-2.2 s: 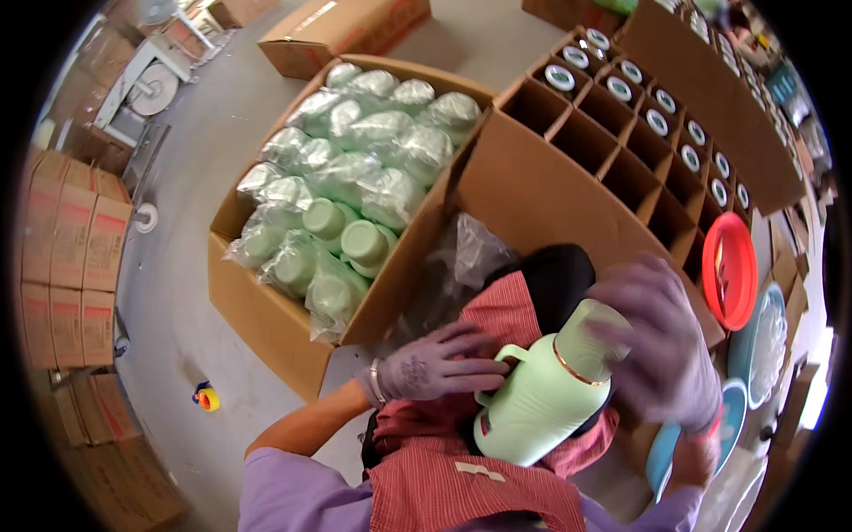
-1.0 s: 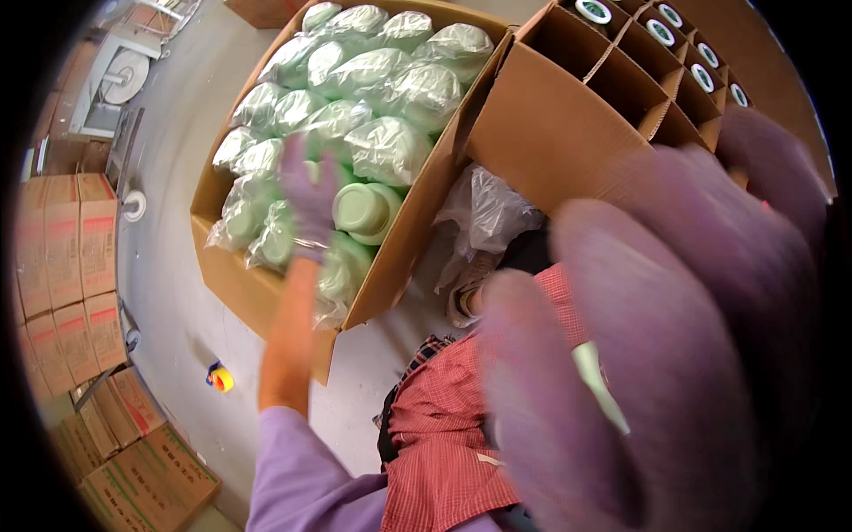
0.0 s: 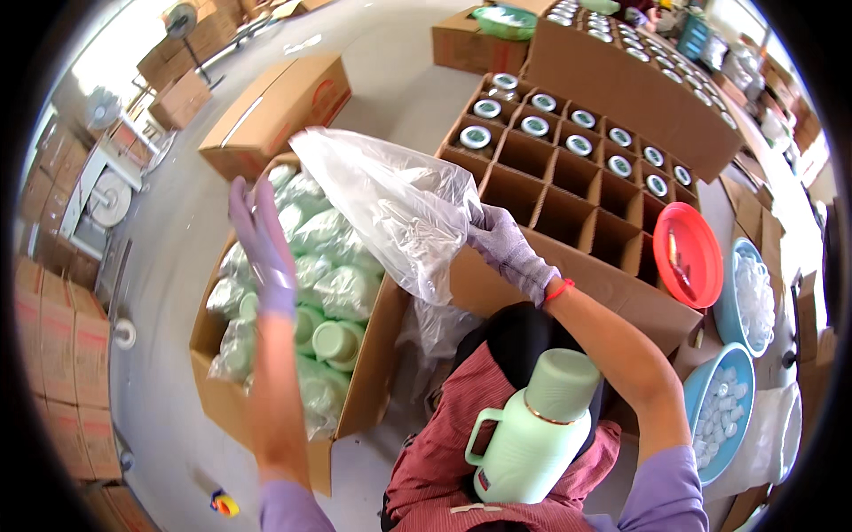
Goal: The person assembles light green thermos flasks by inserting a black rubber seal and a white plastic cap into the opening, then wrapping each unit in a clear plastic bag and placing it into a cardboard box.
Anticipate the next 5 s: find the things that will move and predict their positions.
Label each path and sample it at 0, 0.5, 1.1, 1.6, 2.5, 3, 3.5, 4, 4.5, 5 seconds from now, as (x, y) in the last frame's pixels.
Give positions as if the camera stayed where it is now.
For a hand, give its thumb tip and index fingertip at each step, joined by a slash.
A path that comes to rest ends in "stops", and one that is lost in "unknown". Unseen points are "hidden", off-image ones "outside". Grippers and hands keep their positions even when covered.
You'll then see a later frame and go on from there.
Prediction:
light green thermos flask: (535, 436) (535, 436) (522, 446) (465, 440) (197, 337) (210, 340) stops
clear plastic bag: (393, 206) (497, 256) (547, 424) (461, 436) (191, 335) (205, 337) stops
light green thermos flask: (345, 348) (345, 348) (345, 348) (345, 348) (345, 348) (345, 348) (345, 348) (322, 338) (379, 318) (574, 386)
light green cup lid: (333, 342) (333, 342) (333, 342) (333, 342) (333, 342) (331, 342) (410, 318) (701, 236) (721, 262) (721, 262)
small knife with pale handle: (672, 250) (672, 250) (672, 250) (672, 250) (672, 250) (672, 250) (672, 250) (672, 250) (684, 225) (610, 358)
left hand: (274, 187)/(261, 173) (472, 314)/(472, 291) (443, 504)/(455, 484) (417, 468)/(422, 448) (221, 323)/(221, 332) (354, 353)/(316, 329) (354, 325)/(336, 296) (332, 341)/(314, 343) (267, 348)/(253, 300) (563, 443)/(556, 320)
right hand: (450, 234)/(447, 224) (586, 281)/(589, 273) (545, 505)/(544, 500) (539, 504)/(542, 496) (427, 355)/(417, 336) (421, 361)/(408, 340) (418, 354)/(423, 269) (681, 240)/(696, 219) (688, 210)/(691, 214) (610, 377)/(596, 370)

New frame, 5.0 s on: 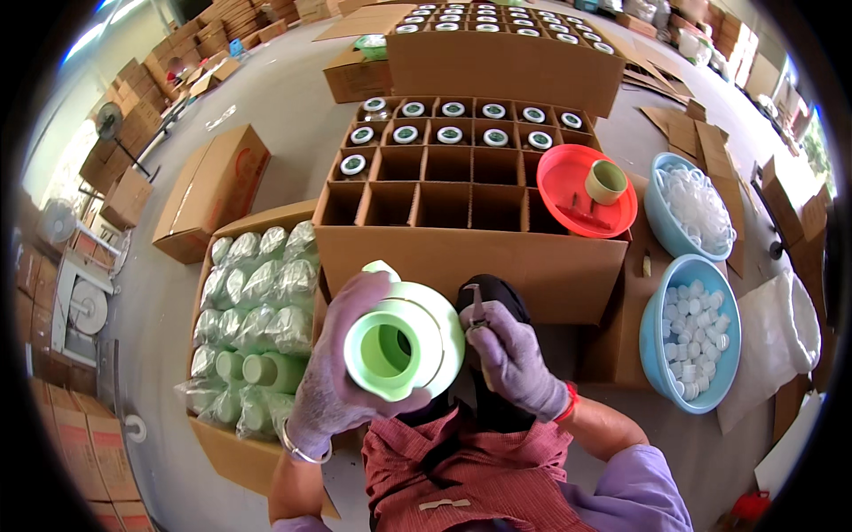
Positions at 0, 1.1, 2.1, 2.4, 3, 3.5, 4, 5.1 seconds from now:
light green thermos flask: (406, 339) (336, 277) (368, 258) (374, 264) (378, 259) (384, 255) (389, 258) (434, 381)
small knife with pale handle: (477, 311) (463, 414) (452, 399) (441, 399) (536, 264) (574, 197) stops
left hand: (425, 394)/(374, 288) (406, 331)/(369, 321) (406, 315)/(368, 296) (420, 316)/(378, 293) (362, 305)/(293, 268) (448, 311)/(414, 255) (375, 328)/(306, 278) (390, 338)/(413, 318)
right hand: (477, 328)/(461, 325) (419, 382)/(416, 401) (414, 344)/(409, 381) (405, 360)/(415, 371) (530, 189)/(543, 169) (450, 309)/(449, 289) (505, 249)/(519, 201) (437, 414)/(431, 382)

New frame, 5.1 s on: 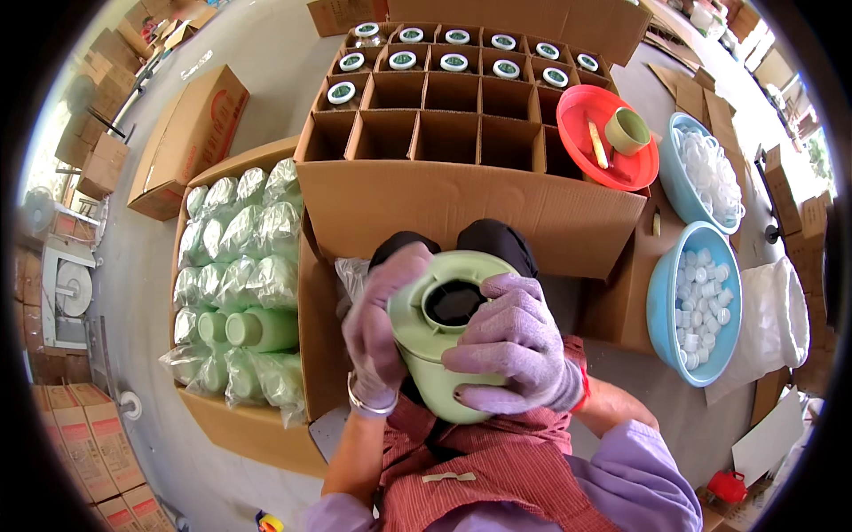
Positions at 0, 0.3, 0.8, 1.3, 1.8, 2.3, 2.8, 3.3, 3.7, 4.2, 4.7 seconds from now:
light green thermos flask: (453, 352) (462, 367) (464, 367) (463, 352) (463, 352) (463, 352) (463, 352) (399, 418) (366, 391) (394, 331) (460, 370)
round green flask base with black centre: (450, 305) (459, 318) (451, 306) (444, 195) (482, 107) stops
silvery glass flask liner: (341, 96) (341, 96) (341, 96) (341, 96) (338, 96) (308, 79) (408, 244) (393, 331) (386, 379) (424, 361) (460, 342)
left hand: (396, 297)/(422, 270) (357, 317)/(393, 307) (437, 368)/(450, 293) (443, 260)/(465, 224) (413, 242)/(415, 212) (298, 156)/(333, 142) (346, 223)/(364, 179) (359, 418)/(342, 384) (352, 399)/(338, 373) (300, 328)/(286, 300) (460, 357)/(449, 327)
right hand: (456, 392)/(452, 357) (528, 300)/(521, 283) (492, 324)/(486, 261) (466, 175)/(450, 153) (345, 105)/(338, 91) (341, 107)/(325, 54) (526, 327)/(504, 241) (483, 431)/(461, 396) (403, 438)/(370, 350) (468, 391)/(472, 328) (494, 138)/(501, 116)

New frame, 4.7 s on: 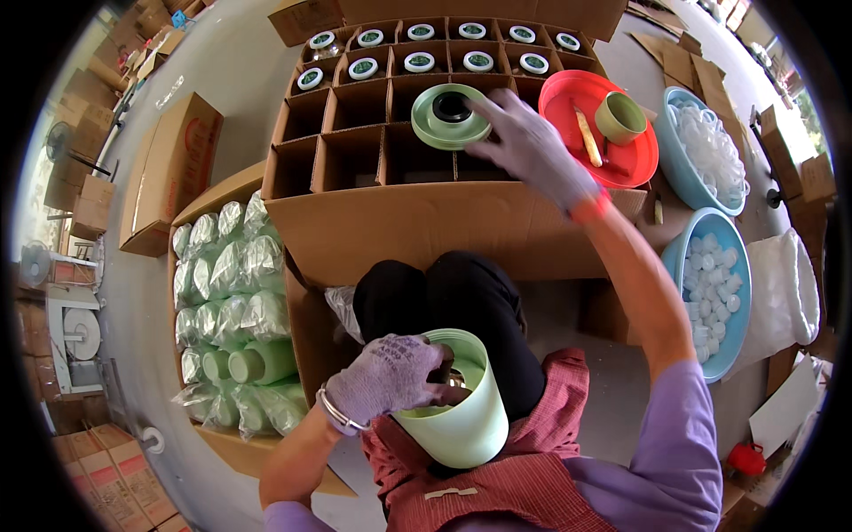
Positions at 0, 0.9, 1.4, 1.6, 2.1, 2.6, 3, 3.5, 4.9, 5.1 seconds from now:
light green thermos flask: (453, 406) (451, 424) (476, 434) (509, 417) (511, 427) (505, 405) (514, 356) (379, 343) (461, 396) (457, 402)
round green flask base with black centre: (451, 114) (433, 372) (476, 385) (550, 379) (568, 386) (585, 378) (590, 338) (417, 302) (482, 321) (445, 353)
red-handled pronged wrench: (606, 162) (606, 162) (606, 162) (606, 162) (606, 162) (606, 162) (606, 162) (586, 156) (498, 303) (562, 157)
left hand: (452, 393)/(440, 360) (424, 414)/(429, 349) (385, 390)/(418, 349) (453, 382)/(468, 370) (471, 417)/(491, 404) (444, 380)/(458, 350) (443, 368)/(450, 343) (311, 328)/(307, 307) (394, 400)/(387, 371) (404, 426)/(398, 389)
right hand: (469, 148)/(474, 120) (456, 267)/(446, 265) (463, 395)/(448, 338) (565, 392)/(583, 357) (578, 388)/(587, 355) (572, 353)/(559, 280) (586, 284)/(538, 240) (599, 156)/(597, 149) (495, 324)/(504, 301) (557, 170)/(567, 159)

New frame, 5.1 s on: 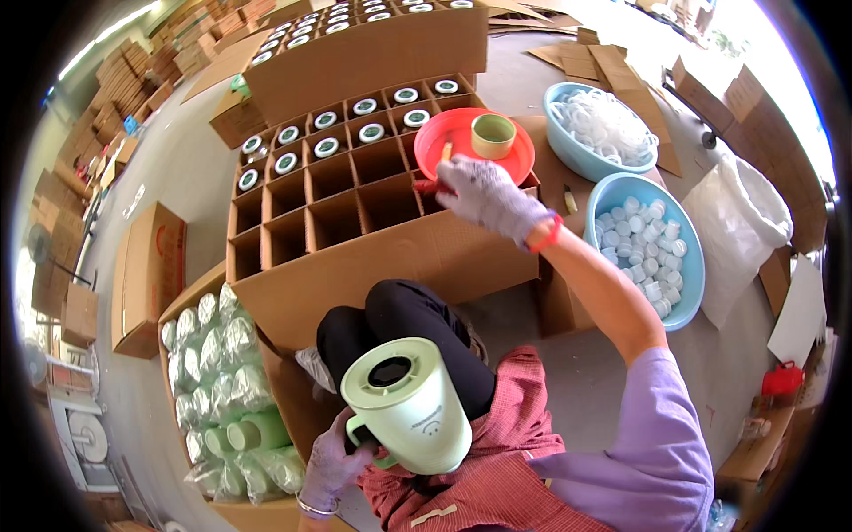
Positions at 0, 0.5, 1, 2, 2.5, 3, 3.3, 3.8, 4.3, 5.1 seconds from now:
light green thermos flask: (413, 412) (315, 389) (315, 350) (364, 300) (321, 323) (309, 331) (309, 338) (322, 341) (302, 330) (270, 326)
light green cup lid: (493, 136) (493, 136) (493, 136) (493, 136) (504, 131) (487, 127) (454, 125) (363, 306) (374, 280) (340, 286)
round green flask base with black centre: (390, 372) (252, 338) (264, 335) (290, 327) hidden hidden hidden hidden (244, 371) (341, 425)
red-handled pronged wrench: (437, 188) (486, 180) stops
white plastic stopper: hidden hidden (600, 224) (479, 255) (387, 278) (366, 278) (363, 284) hidden hidden hidden
left hand: (372, 442)/(361, 412) (294, 415)/(310, 395) (307, 406)/(306, 385) (370, 387)/(352, 363) (319, 381)/(326, 376) (319, 388)/(318, 372) (323, 392)/(318, 376) (329, 398)/(328, 387) (320, 392)/(308, 378) (301, 380)/(304, 357)
right hand: (438, 199)/(446, 187) (607, 208)/(608, 206) (599, 233)/(604, 222) (448, 267)/(427, 243) (502, 141)/(506, 118) (495, 151)/(492, 137) (477, 129)/(470, 122) (382, 286)/(355, 242) (362, 277)/(358, 244) (344, 323)/(327, 257)

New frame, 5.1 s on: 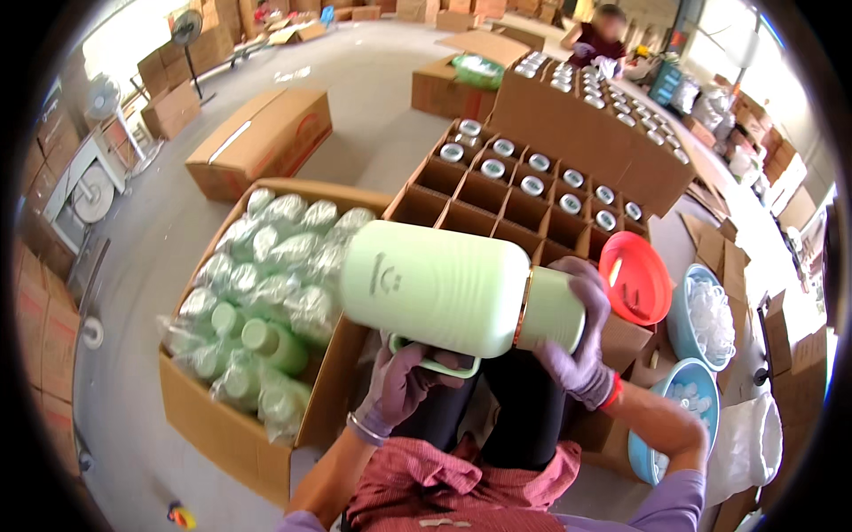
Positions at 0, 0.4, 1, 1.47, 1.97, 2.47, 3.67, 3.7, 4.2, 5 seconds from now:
light green thermos flask: (439, 289) (489, 397) (469, 448) (487, 426) (485, 426) (472, 446) (485, 456) (485, 456) (485, 456) (470, 451)
light green cup lid: (552, 311) (523, 314) (486, 391) (492, 379) (489, 381) (487, 384) (509, 392) (509, 392) (509, 392) (492, 393)
round green flask base with black centre: (426, 412) (461, 463) hidden hidden hidden hidden hidden hidden hidden hidden
clear plastic bag: (200, 305) (200, 305) (200, 305) (200, 305) (200, 305) (215, 264) (451, 258) (455, 259) (519, 325) (491, 426)
left hand: (423, 352)/(439, 334) (441, 391)/(458, 360) (277, 331)/(271, 314) (220, 315)/(207, 304) (229, 308)/(220, 303) (217, 265)/(222, 257) (428, 285)/(436, 283) (432, 289)/(441, 287) (420, 403)/(435, 398) (426, 431)/(432, 417)
right hand: (540, 340)/(568, 286) (546, 286)/(516, 290) (514, 371)/(499, 355) (500, 362)/(481, 355) (497, 359)/(479, 359) (503, 351)/(490, 349) (490, 265)/(497, 252) (483, 269)/(487, 256) (546, 415)/(547, 408) (503, 505)/(507, 497)

